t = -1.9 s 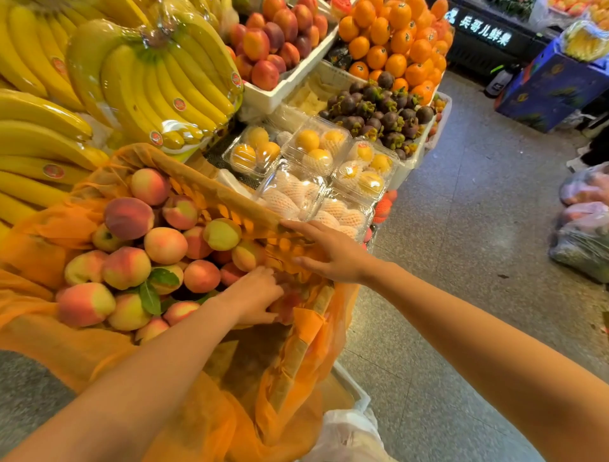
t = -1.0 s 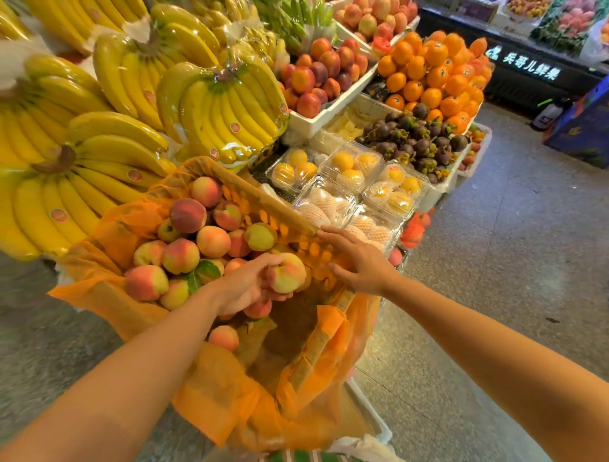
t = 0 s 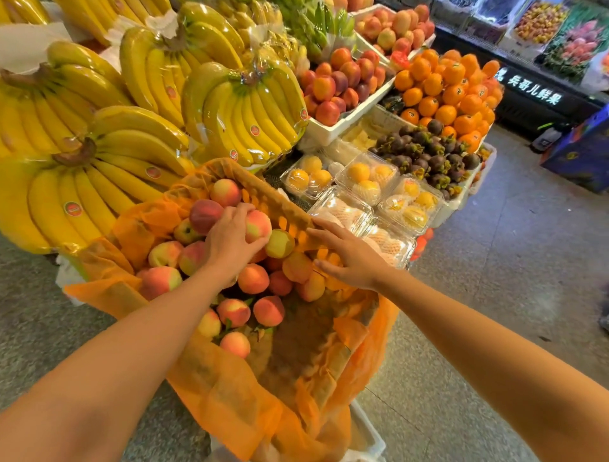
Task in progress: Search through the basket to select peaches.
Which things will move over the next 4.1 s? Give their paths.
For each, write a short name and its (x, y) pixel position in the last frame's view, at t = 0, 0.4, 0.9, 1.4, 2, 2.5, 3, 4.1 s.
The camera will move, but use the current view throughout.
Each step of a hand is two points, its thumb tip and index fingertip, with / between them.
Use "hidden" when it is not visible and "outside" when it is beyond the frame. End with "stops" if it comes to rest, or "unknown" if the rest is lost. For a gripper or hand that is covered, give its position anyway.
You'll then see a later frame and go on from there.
pink and yellow peach: (255, 226) (267, 220) (267, 220) (262, 221) stops
large pinkish-red peach: (268, 311) (268, 311) (268, 311) (268, 311) (270, 309) (257, 305) (225, 302) (137, 254)
left hand: (268, 236)/(253, 209) (275, 230)/(266, 201) (269, 240)/(262, 201) (259, 243)/(251, 207) (165, 292)/(165, 283) (160, 297)/(169, 290) (159, 297)/(168, 286) (144, 285)/(104, 258)
right hand: (315, 259)/(307, 227) (316, 258)/(309, 223) (316, 259)/(310, 225) (317, 252)/(308, 223) (277, 321)/(254, 295) (257, 322)/(246, 286) (232, 319)/(218, 283) (172, 280)/(165, 266)

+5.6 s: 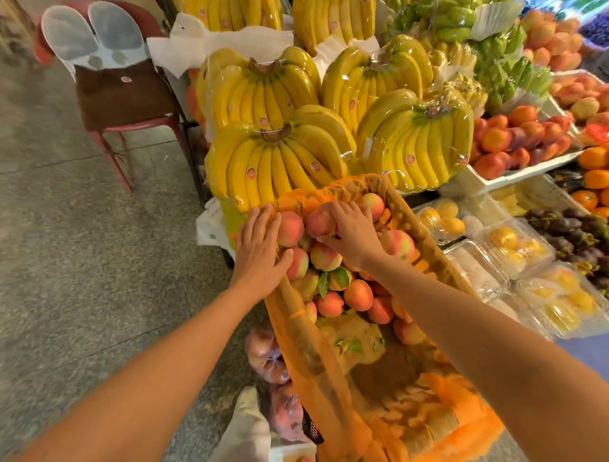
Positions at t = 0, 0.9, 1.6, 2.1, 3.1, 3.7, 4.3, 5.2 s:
yellow peach with red blush: (409, 331) (409, 331) (409, 331) (409, 331) (411, 330) (401, 333) (417, 335) (404, 274)
left hand: (292, 247)/(277, 210) (363, 285)/(363, 265) (381, 316)/(398, 298) (393, 307)/(414, 293) (383, 290)/(415, 289) (383, 289)/(414, 290) (384, 293)/(415, 291) (358, 257)/(383, 242)
right hand: (318, 236)/(321, 208) (437, 294)/(448, 258) (443, 306)/(457, 265) (435, 309)/(434, 298) (401, 316)/(425, 333) (401, 318)/(420, 338) (423, 321)/(441, 345) (408, 266)/(419, 274)

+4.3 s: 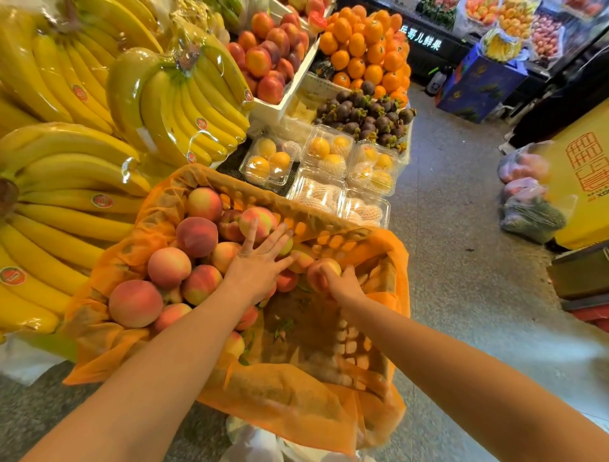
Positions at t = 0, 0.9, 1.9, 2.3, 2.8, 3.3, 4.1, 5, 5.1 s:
yellow peach with red blush: (324, 274) (285, 246) (224, 206) (229, 210) stops
yellow-orange peach: (301, 260) (301, 260) (301, 260) (301, 260) (301, 260) (305, 261) (309, 260) (240, 242) (217, 236)
left hand: (280, 269)/(300, 246) (236, 263)/(246, 233) (188, 257)/(184, 219) (210, 263)/(208, 226) (271, 269)/(292, 245) (274, 266)/(293, 244) (272, 265)/(289, 240) (167, 266)/(157, 238) (149, 277)/(135, 249)
right hand: (321, 264)/(341, 265) (283, 239)/(293, 234) (219, 220)/(226, 185) (256, 220)/(263, 202) (293, 264)/(316, 245) (295, 258)/(318, 252) (306, 255)/(326, 259) (238, 250)/(248, 228) (212, 249)/(224, 220)

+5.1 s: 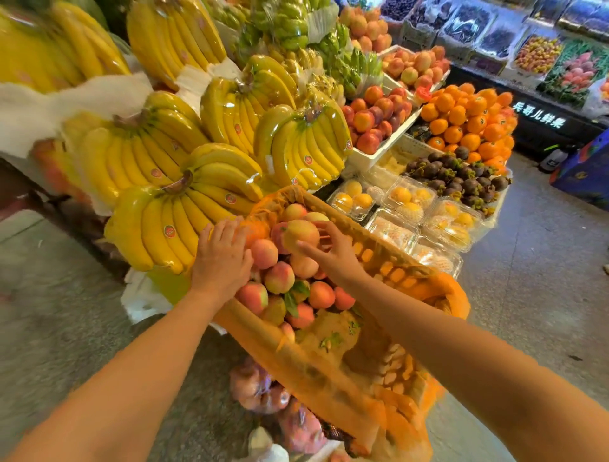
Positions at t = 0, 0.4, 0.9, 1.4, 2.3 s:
yellow-orange peach: (301, 235) (278, 212) (280, 206) stops
left hand: (248, 251)/(244, 232) (232, 252)/(229, 231) (251, 240)/(250, 217) (256, 237)/(254, 215) (269, 265)/(263, 230)
right hand: (295, 243)/(308, 226) (274, 222)/(287, 197) (285, 216)/(284, 187) (284, 214)/(289, 188) (309, 248)/(317, 214)

